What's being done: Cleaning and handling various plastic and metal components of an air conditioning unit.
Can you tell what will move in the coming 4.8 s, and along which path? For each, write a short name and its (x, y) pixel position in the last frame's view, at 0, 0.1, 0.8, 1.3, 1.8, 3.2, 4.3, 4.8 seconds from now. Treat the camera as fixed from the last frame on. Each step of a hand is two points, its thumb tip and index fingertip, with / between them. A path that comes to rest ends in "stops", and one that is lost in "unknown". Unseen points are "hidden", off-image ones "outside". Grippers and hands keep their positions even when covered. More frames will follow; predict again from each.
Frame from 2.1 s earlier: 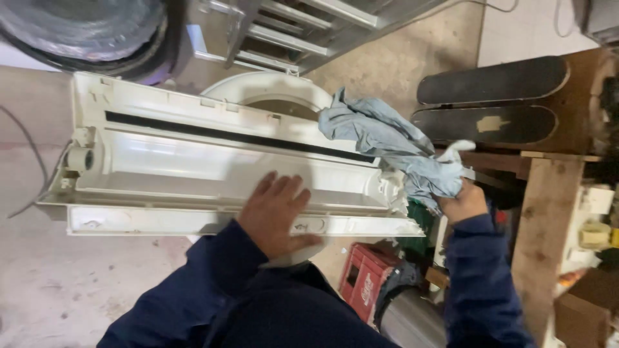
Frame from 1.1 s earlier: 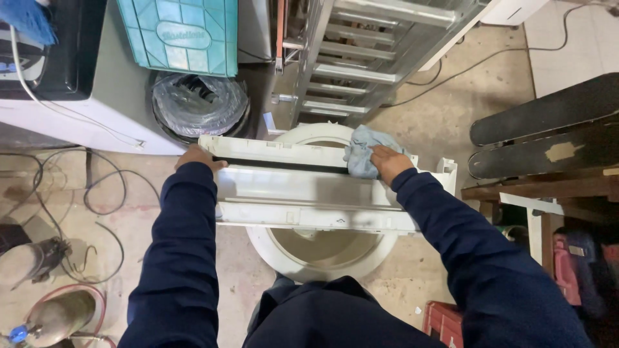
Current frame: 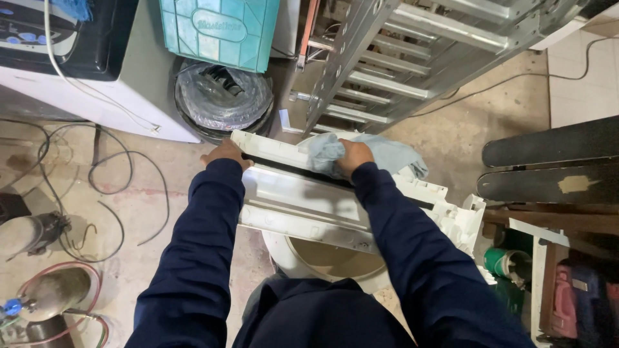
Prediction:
long white plastic air conditioner housing with drain hose: (343, 203) (346, 206) (342, 212) (353, 222) (367, 254) (390, 242) (372, 244) (363, 248)
light blue-grey cloth: (353, 155) (356, 155) (335, 147) (349, 159) (377, 190) (429, 200) (393, 198) (336, 173)
left hand: (253, 166)/(225, 146) (254, 164)/(225, 144) (256, 161)/(226, 136) (242, 155)/(229, 139) (251, 157)/(245, 131) (273, 166)/(255, 149) (277, 170)/(255, 152) (270, 177)/(251, 161)
right hand: (337, 162)/(339, 141) (342, 160)/(344, 139) (294, 150)/(299, 130) (334, 171)/(334, 150) (380, 201)/(385, 171) (452, 204)/(441, 196) (401, 226)/(404, 229) (303, 191)/(291, 181)

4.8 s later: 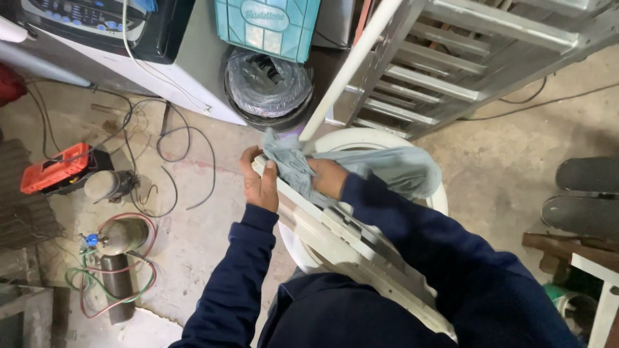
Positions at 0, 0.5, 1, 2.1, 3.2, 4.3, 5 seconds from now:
long white plastic air conditioner housing with drain hose: (348, 246) (352, 246) (356, 244) (353, 248) (349, 249) (350, 237) (343, 234)
light blue-grey cloth: (343, 169) (364, 171) (418, 213) (375, 165) (370, 94) (355, 92) (339, 147)
left hand: (268, 164)/(255, 147) (270, 168)/(256, 152) (270, 165)/(255, 147) (307, 157)/(307, 160) (322, 134)/(324, 125) (304, 69)/(306, 64) outside
right hand: (308, 182)/(299, 171) (330, 187)/(320, 166) (452, 277)/(440, 254) (330, 158)/(339, 148) (343, 65)/(346, 58) (328, 72)/(329, 65) (281, 179)/(279, 169)

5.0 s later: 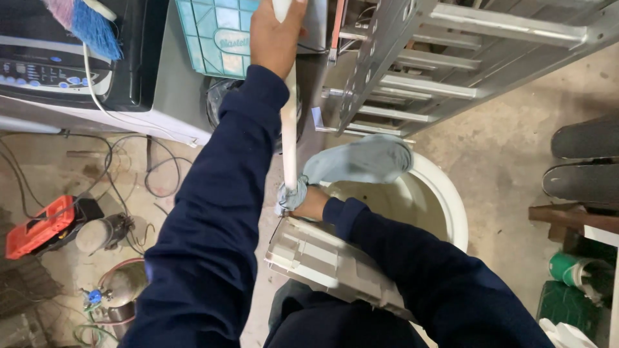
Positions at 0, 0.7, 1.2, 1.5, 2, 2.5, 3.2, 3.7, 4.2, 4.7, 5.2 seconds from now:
long white plastic air conditioner housing with drain hose: (368, 280) (381, 279) (375, 300) (379, 299) (410, 305) (407, 300) (389, 295) (383, 292) (391, 298) (389, 300) (407, 305)
light blue-grey cloth: (339, 169) (372, 145) (337, 231) (382, 241) (456, 263) (501, 269) (480, 270) (462, 260) (447, 259) (452, 184) outside
left hand: (305, 3)/(296, 2) (321, 312)/(297, 274) (321, 314)/(293, 283) (327, 314)/(299, 286) (334, 308)/(307, 291) (310, 318)/(297, 290) (306, 311)/(295, 281) (315, 309)/(294, 285) (330, 312)/(302, 288) (311, 299)/(300, 285) (318, 268)/(295, 250)
right hand: (284, 213)/(280, 202) (347, 169)/(343, 159) (362, 265)/(356, 248) (419, 279)/(422, 266) (523, 319)/(532, 301) (558, 311)/(552, 293) (527, 313)/(525, 280) (506, 308)/(501, 289) (493, 293)/(486, 277) (510, 196)/(504, 187) outside

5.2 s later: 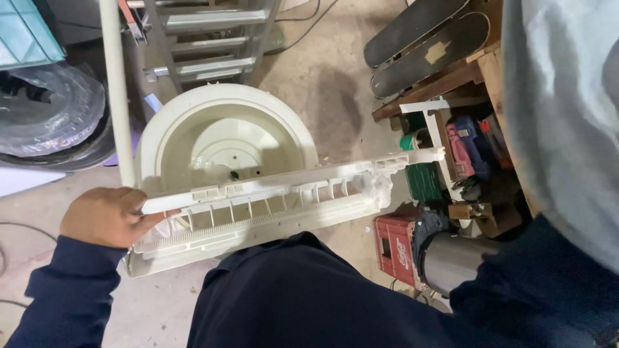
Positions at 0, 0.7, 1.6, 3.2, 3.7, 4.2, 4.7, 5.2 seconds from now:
long white plastic air conditioner housing with drain hose: (276, 203) (281, 211) (300, 202) (264, 179) (247, 178) (272, 162) (273, 159) (261, 182)
light blue-grey cloth: (571, 116) (334, 173) (218, 200) (385, 167) (441, 177) (544, 269) (412, 164) (386, 146)
left hand: (174, 213)/(140, 209) (186, 208)/(142, 206) (185, 179)/(150, 184) (160, 184)/(168, 171) (127, 133)/(129, 157) (175, 131)/(144, 135) (143, 160)/(97, 142) (63, 258)/(81, 255)
right hand: (389, 136)/(387, 133) (320, 169)/(318, 158) (214, 223)/(209, 220) (423, 159)/(425, 152) (496, 179)/(500, 159) (590, 250)/(588, 231) (447, 155)/(444, 148) (392, 163)/(388, 160)

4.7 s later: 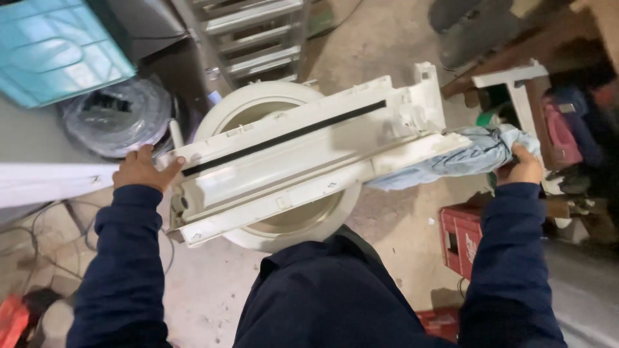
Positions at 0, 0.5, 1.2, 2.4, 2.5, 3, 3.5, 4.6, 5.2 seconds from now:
long white plastic air conditioner housing with drain hose: (305, 155) (292, 178) (300, 193) (300, 193) (300, 193) (287, 199) (278, 192) (293, 218) (289, 221)
light blue-grey cloth: (469, 155) (438, 132) (491, 226) (287, 303) (229, 321) (130, 218) (182, 266) (191, 279) (168, 269)
left hand: (183, 162)/(149, 147) (130, 244)/(146, 241) (226, 243)/(215, 201) (252, 301)/(263, 291) (178, 317)/(196, 303) (165, 241)/(176, 227) (201, 279)/(195, 265) (141, 256)/(141, 232) (158, 244)/(163, 231)
right hand: (517, 143)/(514, 133) (445, 152)/(440, 149) (521, 235)/(522, 217) (410, 315)/(410, 297) (359, 318)/(362, 294) (180, 264)/(198, 235) (179, 254)/(194, 223) (170, 290)/(176, 262) (149, 287)/(154, 268)

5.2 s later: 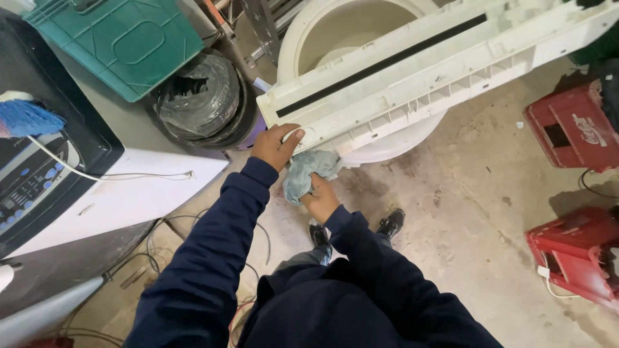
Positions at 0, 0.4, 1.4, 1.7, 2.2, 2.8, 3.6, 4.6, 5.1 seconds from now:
long white plastic air conditioner housing with drain hose: (416, 82) (415, 82) (410, 87) (408, 86) (409, 77) (446, 69) (394, 69) (397, 70) (391, 73)
light blue-grey cloth: (309, 174) (328, 171) (330, 175) (351, 172) (307, 185) (241, 177) (265, 126) (315, 84) (260, 116)
left hand: (300, 135)/(297, 129) (308, 129)/(304, 127) (306, 126)/(302, 127) (302, 126)/(298, 127) (300, 123)/(295, 117) (193, 157)/(193, 145) (288, 117)/(288, 115) (319, 100)/(316, 97) (290, 120)/(289, 116)
right hand: (300, 194)/(296, 179) (299, 180)/(307, 162) (325, 201)/(320, 188) (299, 164)/(301, 153) (318, 224)/(311, 210) (376, 83)/(402, 53) (364, 65)/(381, 49) (366, 63)/(381, 51) (370, 64)/(387, 50)

